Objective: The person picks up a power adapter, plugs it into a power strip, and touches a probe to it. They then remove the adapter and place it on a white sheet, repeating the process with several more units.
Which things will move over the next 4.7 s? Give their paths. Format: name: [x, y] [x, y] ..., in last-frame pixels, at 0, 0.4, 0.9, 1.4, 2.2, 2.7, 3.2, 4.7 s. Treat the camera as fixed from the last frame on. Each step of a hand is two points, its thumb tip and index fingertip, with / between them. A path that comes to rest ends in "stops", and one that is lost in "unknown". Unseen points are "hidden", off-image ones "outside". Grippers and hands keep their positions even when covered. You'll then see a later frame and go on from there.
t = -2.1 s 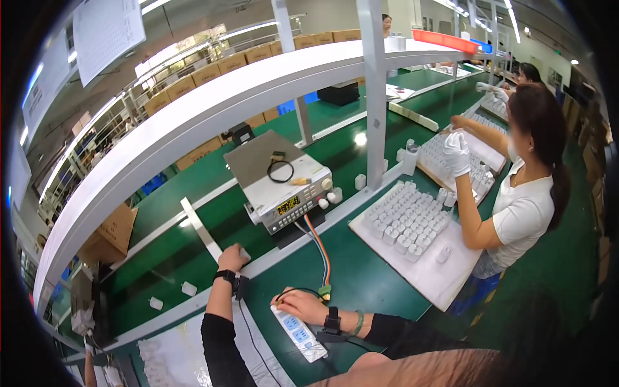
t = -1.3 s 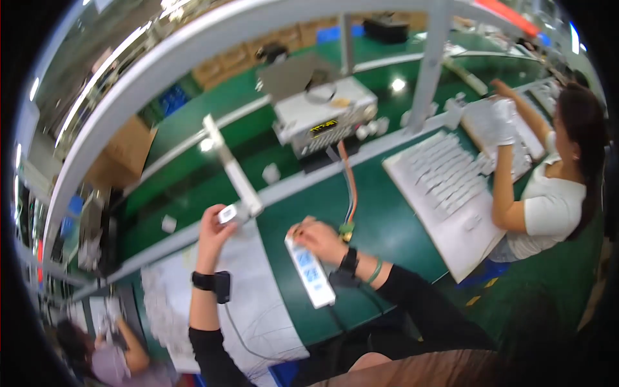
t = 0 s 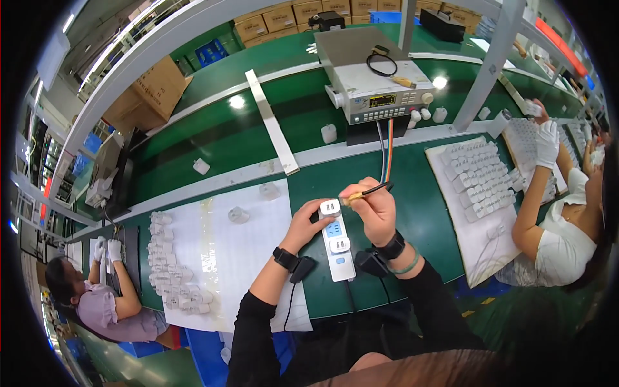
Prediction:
test probe cable with yellow plug: [355, 196] [347, 238] [349, 242] [349, 237] [346, 241] [341, 245] [360, 231] [339, 206]
white USB power adapter: [330, 208] [330, 205] [310, 140] [322, 136] [322, 136] [322, 136] [322, 136] hidden
white USB power adapter: [339, 246] [339, 246] [339, 246] [339, 246] [339, 246] [339, 246] [338, 245] [332, 134]
white USB power adapter: hidden hidden hidden hidden [285, 220] [331, 209] stops
white USB power adapter: [201, 166] [201, 166] [201, 166] [201, 166] [201, 166] [201, 166] [201, 166] [262, 144]
left hand: [331, 220]/[327, 198] [329, 214]/[328, 191] [305, 143]/[304, 130] [229, 279]/[217, 268] [288, 235]/[284, 213] [336, 218]/[329, 199] [343, 255]/[344, 233] [257, 148]/[253, 144]
right hand: [347, 205]/[340, 201] [346, 244]/[343, 239] [347, 246]/[342, 239] [350, 241]/[344, 235] [346, 245]/[340, 238] [341, 250]/[335, 242] [350, 233]/[344, 226] [342, 214]/[334, 202]

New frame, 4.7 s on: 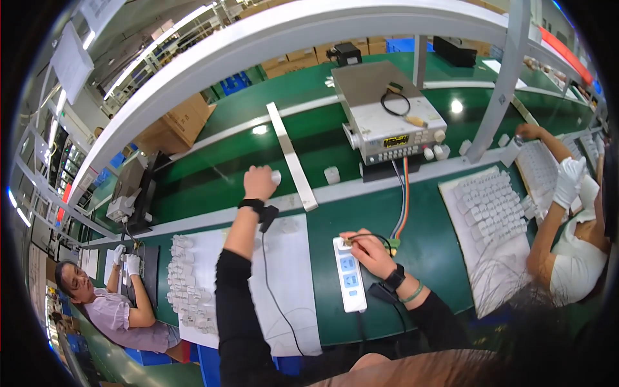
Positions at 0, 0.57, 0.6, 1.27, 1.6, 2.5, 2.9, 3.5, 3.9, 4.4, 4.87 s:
test probe cable with yellow plug: [348, 241] [343, 238] [343, 239] [341, 235] [352, 269] [352, 274] [357, 274] [356, 274] [346, 275] [351, 274] [354, 229]
white USB power adapter: [342, 245] [342, 245] [342, 245] [336, 241] [341, 241] [329, 175] [343, 171] [343, 171] [343, 171] [343, 171] hidden
white USB power adapter: [275, 177] [343, 274] [344, 275] [346, 280] stops
white USB power adapter: hidden hidden hidden hidden hidden hidden hidden [217, 207] [331, 232] [339, 243] [339, 243]
left hand: [270, 181]/[266, 177] [345, 283]/[344, 263] [345, 284]/[345, 264] [340, 248]/[341, 231] [341, 250]/[343, 233] [319, 175]/[317, 164] [193, 212]/[192, 213] [219, 218]/[213, 203] [338, 243]/[334, 225] [338, 268]/[335, 249] [352, 286]/[354, 267]
right hand: [351, 249]/[343, 237] [347, 249]/[342, 237] [346, 249]/[342, 237] [340, 241]/[336, 234] [352, 273]/[348, 267] [354, 280]/[350, 273] [359, 277]/[355, 269] [353, 279]/[347, 272] [348, 282]/[343, 272] [349, 281]/[346, 270] [355, 234]/[353, 230]

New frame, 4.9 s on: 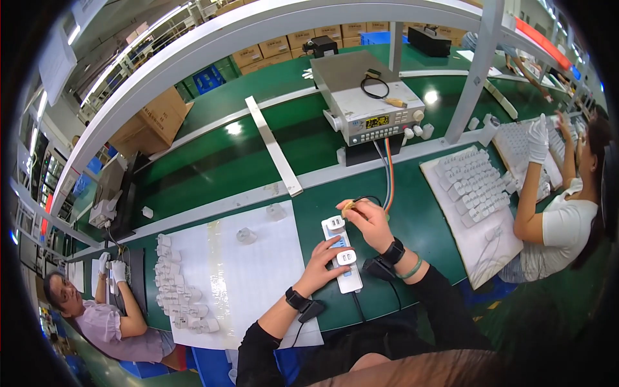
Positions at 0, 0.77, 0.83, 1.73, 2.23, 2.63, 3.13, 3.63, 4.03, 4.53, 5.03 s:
test probe cable with yellow plug: [346, 208] [342, 219] [343, 217] [339, 218] [331, 219] [332, 217] [352, 210] [338, 217] [336, 219] stops
white USB power adapter: [345, 257] [308, 158] [311, 157] [342, 151] [342, 151] [342, 151] [342, 151] [342, 151] hidden hidden hidden
white USB power adapter: hidden hidden hidden [222, 221] [343, 257] stops
left hand: [347, 268]/[348, 249] [314, 161]/[309, 151] [314, 160]/[309, 150] [218, 232]/[214, 218] [343, 265]/[340, 249] [330, 243]/[327, 223] [335, 234]/[332, 216] stops
right hand: [348, 213]/[345, 209] [339, 225]/[336, 220] [341, 223]/[337, 218] [339, 223]/[337, 218] [334, 225]/[333, 219] [334, 224]/[333, 217] [353, 214]/[347, 212] [339, 222]/[337, 218] [339, 228]/[337, 222] [409, 160]/[409, 139] [402, 159]/[404, 133]

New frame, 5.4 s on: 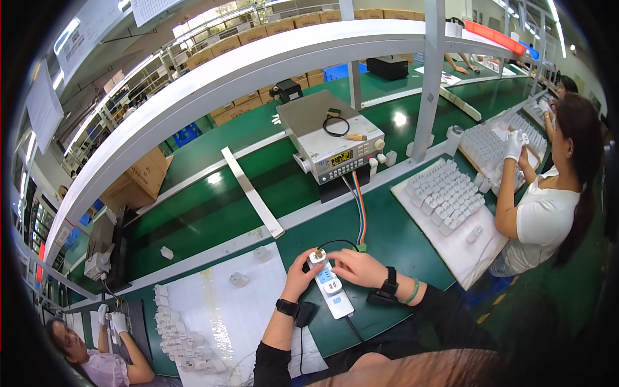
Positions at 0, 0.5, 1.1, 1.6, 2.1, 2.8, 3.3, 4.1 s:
test probe cable with yellow plug: [319, 253] [318, 250] [335, 243] [338, 277] [334, 282] stops
white USB power adapter: [317, 257] [315, 257] [320, 255] [301, 249] [285, 262] [264, 279] stops
left hand: [321, 266]/[315, 250] [322, 265]/[315, 248] [324, 265]/[319, 249] [313, 260]/[305, 242] [270, 284]/[266, 268] [243, 308]/[243, 305] [251, 317]/[251, 313] [227, 366]/[216, 356]
right hand: [338, 270]/[338, 266] [318, 256]/[319, 252] [333, 247]/[328, 245] [338, 281]/[334, 278] [336, 287]/[333, 283] [373, 184]/[371, 157] [374, 182]/[372, 152] [375, 246]/[373, 235]

